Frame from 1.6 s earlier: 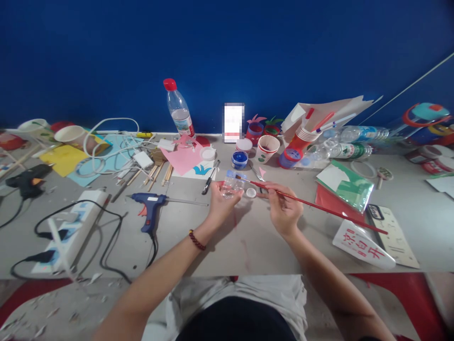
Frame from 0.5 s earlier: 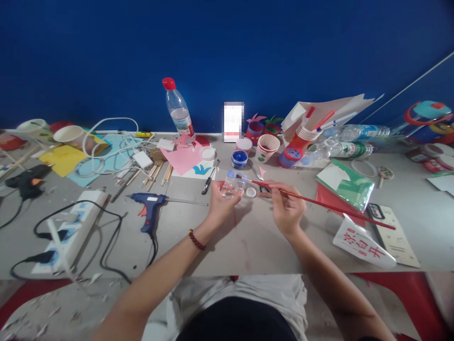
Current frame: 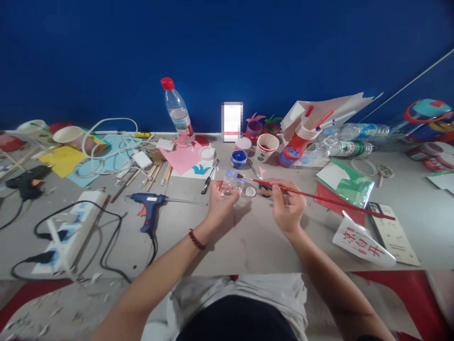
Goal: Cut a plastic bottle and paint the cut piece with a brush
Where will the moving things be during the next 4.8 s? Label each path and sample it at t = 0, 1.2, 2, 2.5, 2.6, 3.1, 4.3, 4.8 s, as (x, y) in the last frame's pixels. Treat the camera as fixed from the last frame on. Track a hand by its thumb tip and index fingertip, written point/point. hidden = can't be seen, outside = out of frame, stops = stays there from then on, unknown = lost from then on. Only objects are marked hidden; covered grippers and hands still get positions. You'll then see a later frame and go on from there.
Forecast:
long red paintbrush: (316, 197) (315, 202) (316, 204) (311, 204) (312, 203) (319, 200) (319, 200) (313, 207)
right hand: (275, 186)/(269, 184) (273, 189)/(269, 186) (274, 191)/(270, 187) (267, 192)/(263, 187) (267, 191)/(264, 186) (275, 186)/(270, 182) (275, 186)/(271, 183) (270, 192)/(266, 188)

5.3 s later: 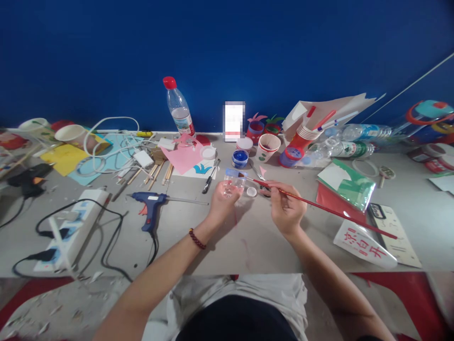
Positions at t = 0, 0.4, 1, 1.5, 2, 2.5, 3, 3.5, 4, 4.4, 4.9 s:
long red paintbrush: (317, 206) (322, 208) (316, 214) (327, 207) (317, 208) (323, 203) (316, 204) (326, 201) (317, 208) (315, 206) (325, 202)
left hand: (244, 189)/(233, 183) (242, 187)/(232, 182) (243, 188)/(233, 183) (236, 182)/(230, 181) (243, 190)/(230, 184) (238, 185)/(226, 184) (244, 191)/(229, 185) (239, 185)/(224, 183) (245, 192)/(229, 186) (242, 189)/(227, 185) (239, 187)/(224, 184)

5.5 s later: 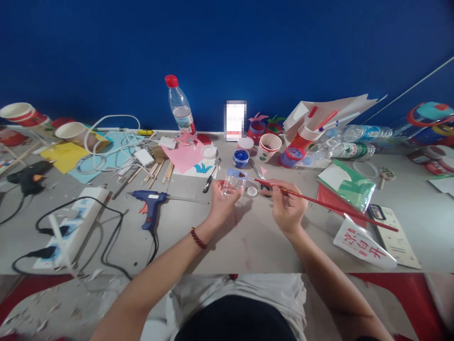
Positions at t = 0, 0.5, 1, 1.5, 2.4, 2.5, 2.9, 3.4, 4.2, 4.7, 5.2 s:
long red paintbrush: (318, 202) (326, 200) (317, 201) (325, 198) (314, 207) (317, 206) (322, 209) (317, 211) (319, 213) (321, 207) (317, 212)
right hand: (274, 188)/(271, 185) (283, 187)/(279, 184) (276, 187)/(272, 185) (279, 185)/(276, 182) (269, 192)/(266, 188) (271, 191)/(267, 187) (274, 193)/(272, 189) (269, 194)/(266, 191) (271, 194)/(267, 191) (274, 189)/(271, 186) (272, 194)/(269, 190)

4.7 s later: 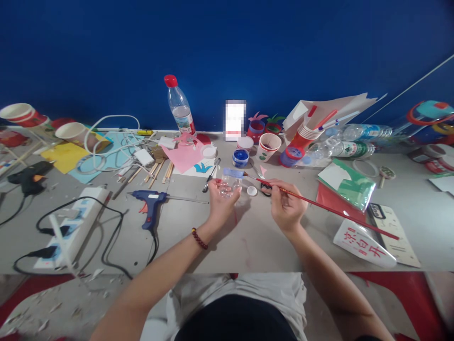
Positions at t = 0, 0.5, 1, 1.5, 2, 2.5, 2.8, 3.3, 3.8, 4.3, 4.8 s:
long red paintbrush: (320, 206) (316, 211) (322, 201) (305, 216) (316, 217) (303, 228) (300, 232) (308, 239) (308, 231) (326, 236) (303, 235)
right hand: (273, 189)/(270, 185) (271, 194)/(268, 189) (275, 187)/(272, 183) (265, 196)/(261, 193) (268, 193)/(263, 191) (262, 198)/(256, 196) (261, 199)/(254, 198) (266, 201)/(259, 199) (265, 197)/(258, 195) (273, 198)/(265, 197) (262, 200)/(256, 197)

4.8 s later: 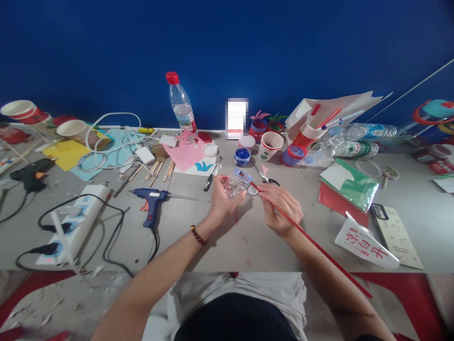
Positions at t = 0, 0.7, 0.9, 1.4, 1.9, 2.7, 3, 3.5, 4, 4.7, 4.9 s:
long red paintbrush: (306, 235) (312, 243) (300, 239) (322, 227) (340, 235) (327, 188) (331, 192) (311, 210) (312, 207) (307, 201) (310, 200)
left hand: (245, 193)/(228, 180) (245, 191)/(228, 180) (244, 191)/(227, 180) (241, 185)/(223, 179) (224, 172)/(237, 177) (235, 179)/(240, 181) (237, 180)/(241, 182) (232, 179)/(241, 184) (228, 178)/(240, 184) (227, 176)/(240, 184) (224, 174)/(238, 183)
right hand: (264, 199)/(258, 196) (267, 202)/(261, 199) (260, 203)/(254, 200) (273, 196)/(265, 195) (287, 196)/(283, 191) (302, 179)/(293, 179) (303, 180)/(295, 179) (274, 194)/(270, 189) (273, 191)/(268, 187) (276, 189)/(272, 187) (279, 188)/(274, 186)

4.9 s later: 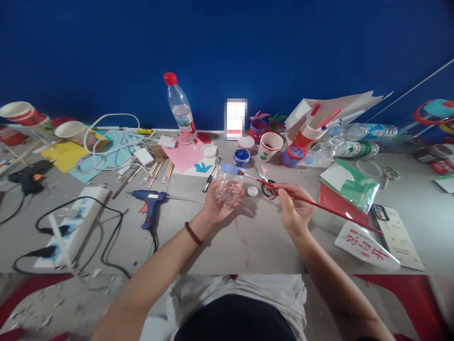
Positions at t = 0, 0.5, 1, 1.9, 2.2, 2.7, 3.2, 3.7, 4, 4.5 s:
long red paintbrush: (310, 203) (322, 199) (303, 184) (322, 97) (270, 115) (259, 120) (259, 120) (256, 122) (261, 121) (263, 120)
left hand: (223, 175)/(237, 184) (221, 173)/(235, 182) (221, 172)/(236, 184) (229, 181)/(241, 182) (239, 184)/(244, 183) stops
right hand: (278, 190)/(273, 188) (290, 183)/(285, 182) (294, 176)/(281, 179) (272, 120)/(267, 126) (250, 131)/(246, 139) (248, 138)/(243, 149) stops

